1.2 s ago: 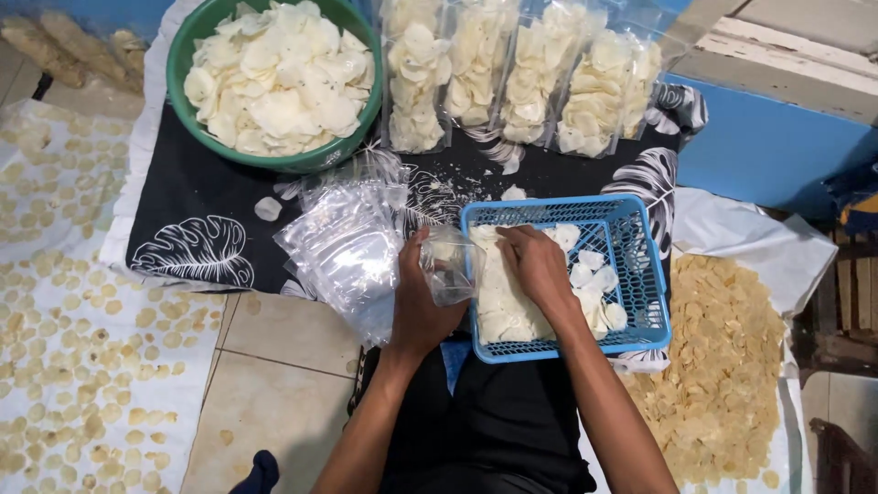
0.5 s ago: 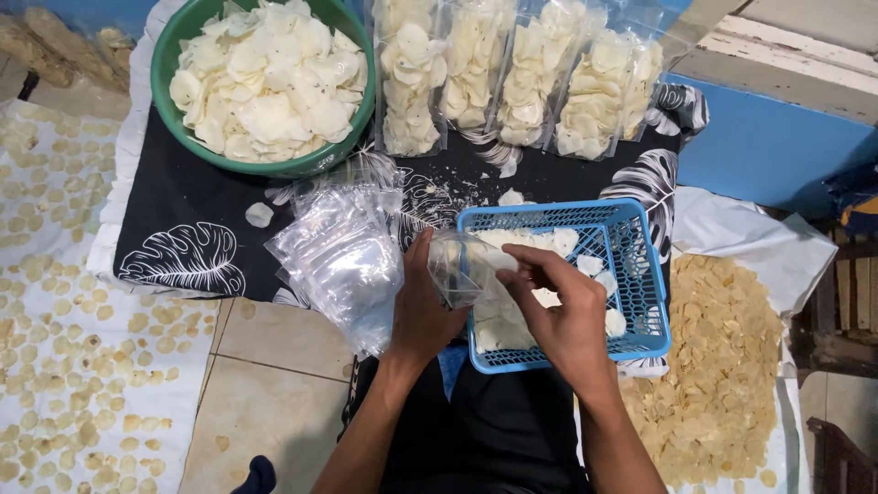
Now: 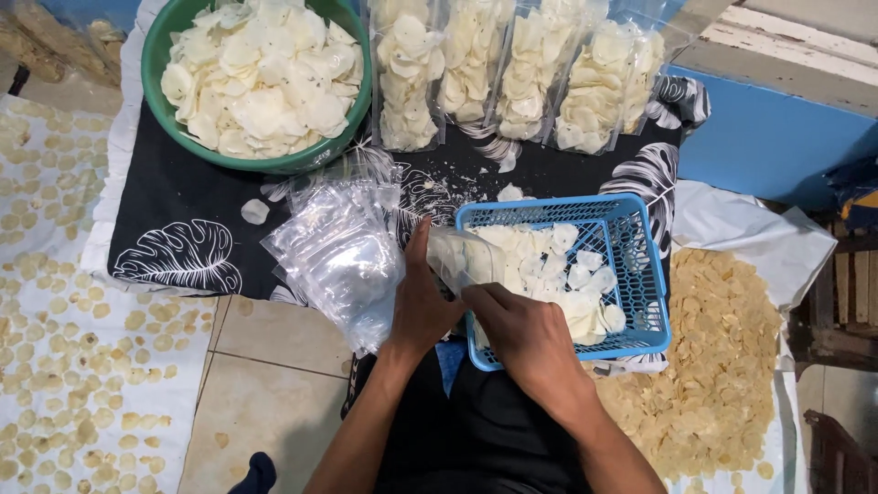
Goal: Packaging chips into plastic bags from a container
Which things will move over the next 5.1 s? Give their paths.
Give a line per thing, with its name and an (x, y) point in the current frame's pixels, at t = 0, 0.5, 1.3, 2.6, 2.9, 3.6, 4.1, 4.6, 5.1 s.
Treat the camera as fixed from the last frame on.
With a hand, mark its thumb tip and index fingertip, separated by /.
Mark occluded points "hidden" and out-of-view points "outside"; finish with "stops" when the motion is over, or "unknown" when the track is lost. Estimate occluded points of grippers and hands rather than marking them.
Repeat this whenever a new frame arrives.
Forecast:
clear plastic bag with chips: (460, 261) (456, 272) (464, 277) (468, 265) (469, 267) (455, 260) (468, 250) (480, 249) (480, 285)
left hand: (469, 292)/(424, 226) (464, 309)/(440, 238) (483, 302)/(440, 238) (485, 302)/(439, 230) (484, 298)/(440, 226) (476, 287)/(426, 218) (481, 288)/(426, 219) (475, 280)/(409, 208) (404, 240)/(423, 226)
right hand: (474, 320)/(465, 299) (468, 337)/(457, 318) (510, 285)/(503, 271) (506, 268)/(505, 252) (508, 262)/(504, 256) (557, 245)/(553, 241) (482, 278)/(484, 278) (516, 274)/(515, 279) (527, 336)/(499, 281)

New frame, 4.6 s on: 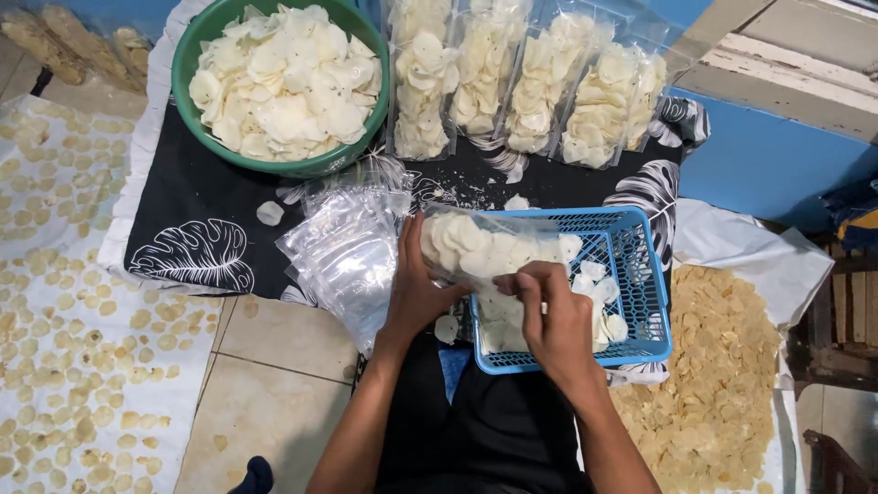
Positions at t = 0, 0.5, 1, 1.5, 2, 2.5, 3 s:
clear plastic bag with chips: (487, 250) (487, 285) (496, 316) (487, 311) (490, 312) (501, 299) (471, 273)
left hand: (480, 282)/(419, 212) (415, 240)/(432, 229) (443, 262)/(454, 248) (421, 254)/(437, 238) (434, 255)/(446, 235) (447, 274)/(426, 221) (476, 297)/(468, 249)
right hand: (522, 272)/(521, 277) (531, 332)/(506, 279) (497, 346)/(480, 323) (475, 329)/(464, 299) (469, 327)/(463, 314) (494, 317)/(467, 277) (475, 299)/(459, 294)

